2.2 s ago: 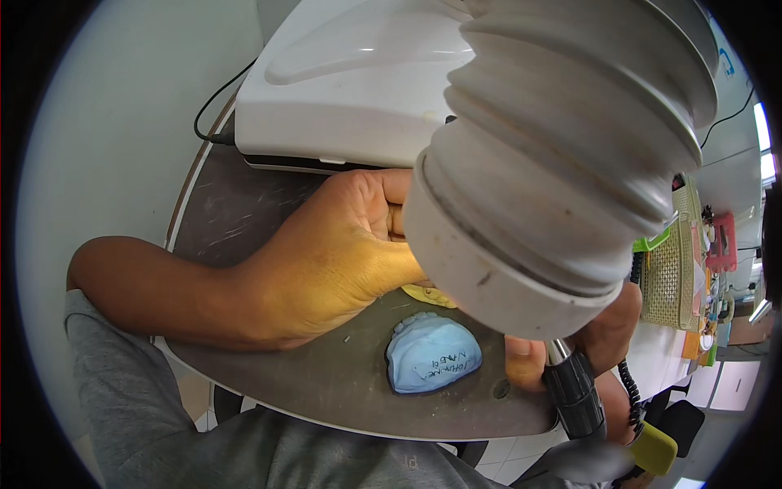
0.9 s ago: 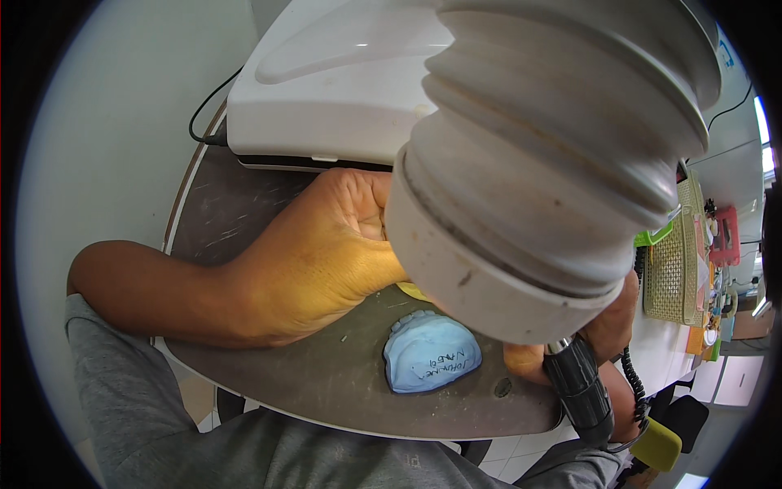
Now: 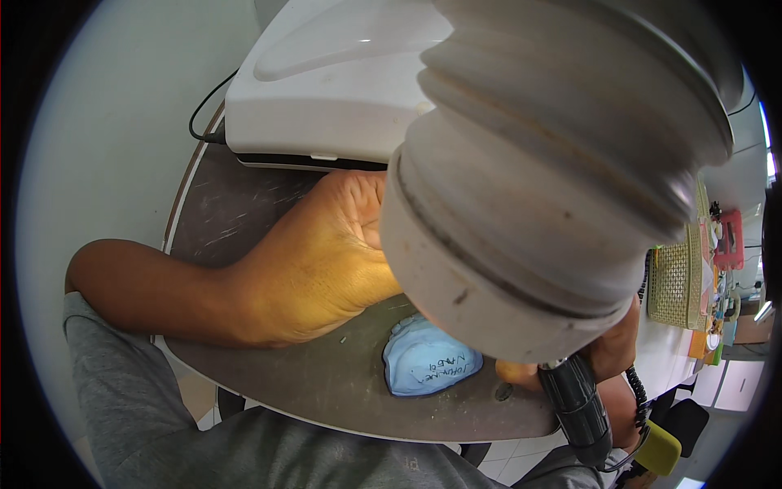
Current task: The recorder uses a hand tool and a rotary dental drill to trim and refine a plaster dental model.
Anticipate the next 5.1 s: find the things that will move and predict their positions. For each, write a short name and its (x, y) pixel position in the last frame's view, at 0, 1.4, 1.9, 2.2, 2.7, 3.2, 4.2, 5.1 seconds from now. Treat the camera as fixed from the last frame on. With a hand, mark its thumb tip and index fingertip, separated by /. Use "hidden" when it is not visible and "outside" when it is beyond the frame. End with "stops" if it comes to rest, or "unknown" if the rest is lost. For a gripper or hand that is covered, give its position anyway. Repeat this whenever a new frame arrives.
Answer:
left hand: (458, 275)/(487, 219) (459, 280)/(494, 234) (460, 279)/(485, 241) (465, 275)/(486, 236) (457, 279)/(480, 240) (459, 281)/(482, 241) (467, 276)/(484, 230) (468, 281)/(489, 233)
right hand: (487, 331)/(537, 291) (486, 326)/(537, 290) (492, 318)/(542, 285) (489, 321)/(543, 290) (493, 316)/(544, 285) (491, 322)/(543, 288) (490, 334)/(535, 298) (494, 323)/(550, 289)

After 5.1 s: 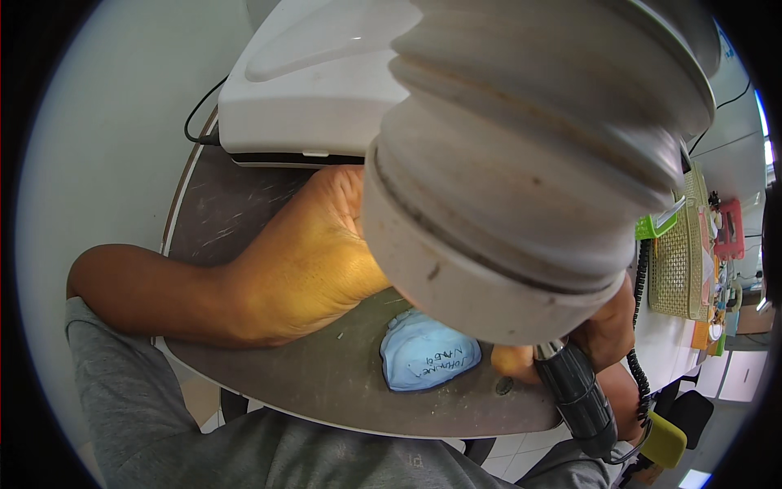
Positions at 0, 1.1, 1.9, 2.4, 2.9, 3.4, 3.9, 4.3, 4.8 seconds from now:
black rotary dental drill: (574, 394) (573, 388) (574, 390) (572, 389) (573, 385) (576, 392) (580, 333) (592, 348) (583, 363)
left hand: (456, 269)/(475, 221) (455, 263)/(468, 217) (458, 266)/(472, 224) (463, 282)/(480, 233) (468, 266)/(475, 219) (468, 276)/(482, 211) (455, 259)/(461, 200) (479, 271)/(487, 214) (488, 272)/(492, 208)
right hand: (484, 310)/(539, 273) (484, 301)/(536, 265) (482, 308)/(533, 271) (483, 310)/(530, 274) (480, 303)/(531, 265) (487, 309)/(542, 269) (477, 271)/(527, 174) (509, 254)/(529, 222) (495, 267)/(534, 232)

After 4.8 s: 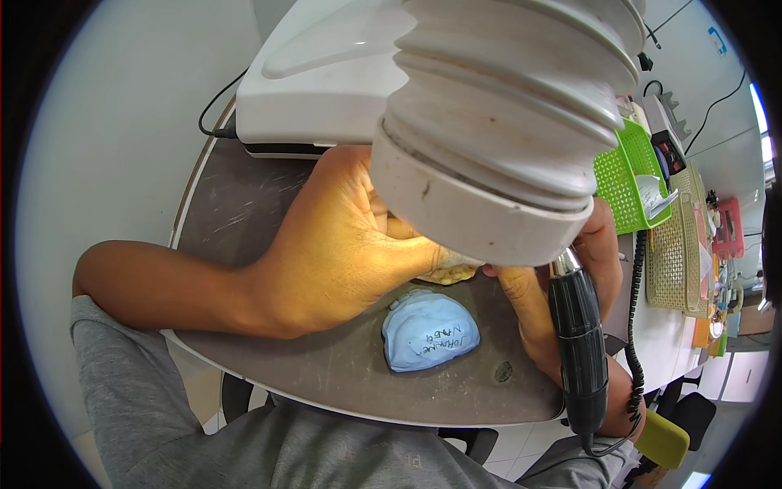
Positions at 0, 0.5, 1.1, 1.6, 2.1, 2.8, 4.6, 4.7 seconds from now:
black rotary dental drill: (579, 340) (576, 336) (575, 337) (578, 335) (580, 367) (558, 354) (568, 366) (570, 364)
left hand: (485, 250)/(488, 193) (469, 255)/(482, 208) (459, 247)/(466, 223) (466, 251)/(479, 217) (459, 238)/(480, 214) (432, 243)/(462, 212) (449, 248)/(469, 223) (451, 250)/(471, 223)
right hand: (493, 251)/(528, 217) (499, 235)/(540, 203) (489, 249)/(529, 201) (498, 239)/(522, 192) (499, 292)/(557, 247) (465, 286)/(515, 246) (475, 291)/(517, 254) (477, 286)/(527, 249)

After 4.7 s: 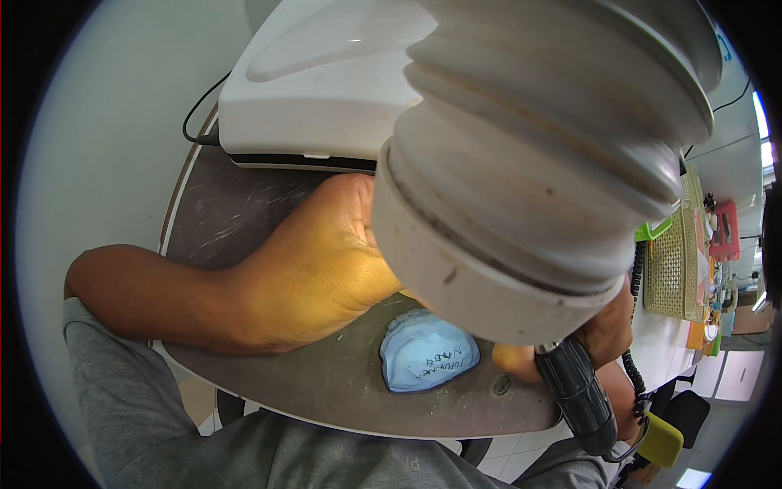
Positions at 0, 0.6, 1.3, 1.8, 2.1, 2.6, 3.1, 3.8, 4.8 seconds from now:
left hand: (457, 274)/(478, 243) (466, 277)/(479, 235) (461, 274)/(483, 226) stops
right hand: (483, 310)/(537, 275) (485, 319)/(540, 284) (486, 323)/(539, 283) (483, 328)/(534, 294) (487, 325)/(536, 290) (484, 322)/(532, 291) (488, 317)/(537, 285) stops

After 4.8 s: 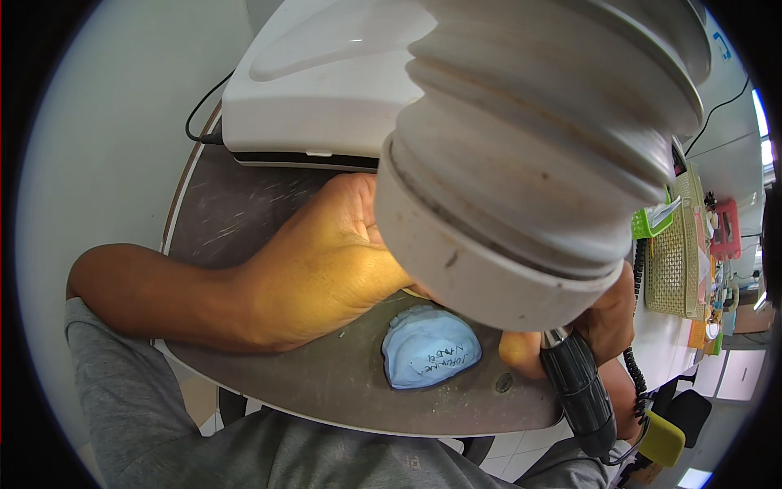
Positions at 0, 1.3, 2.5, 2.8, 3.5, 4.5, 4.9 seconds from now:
black rotary dental drill: (578, 388) (576, 387) (575, 385) (571, 387) (572, 388) (603, 360) (602, 345)
left hand: (461, 266)/(485, 232) (458, 267)/(481, 250) (462, 260)/(482, 245) (456, 267)/(474, 254) (464, 274)/(481, 237) (471, 263)/(485, 232) (491, 272)/(501, 252)
right hand: (488, 311)/(542, 278) (485, 312)/(542, 271) (484, 305)/(542, 269) (482, 311)/(540, 275) (483, 309)/(540, 272) (520, 275)/(574, 225) (525, 238)/(552, 210)

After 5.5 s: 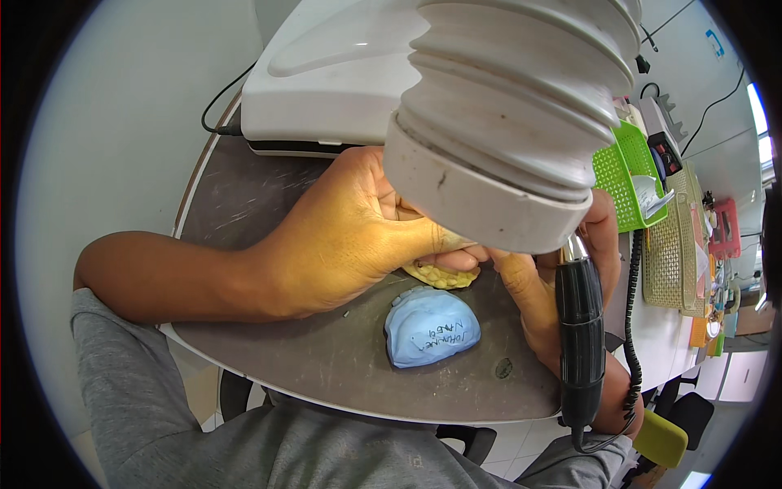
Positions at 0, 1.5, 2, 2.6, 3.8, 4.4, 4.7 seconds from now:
black rotary dental drill: (580, 333) (585, 330) (602, 365) (576, 362) (573, 363) stops
left hand: (483, 241)/(495, 216) (479, 252)/(491, 198) (465, 245)/(482, 201) (465, 242)/(477, 208) (460, 247)/(474, 203) (458, 235)/(467, 189) (457, 251)/(471, 210)
right hand: (499, 240)/(538, 205) (512, 235)/(548, 206) (541, 277)/(555, 225) (492, 277)/(534, 251) (491, 280)/(528, 251) (485, 283)/(521, 255) (483, 294)/(523, 259)

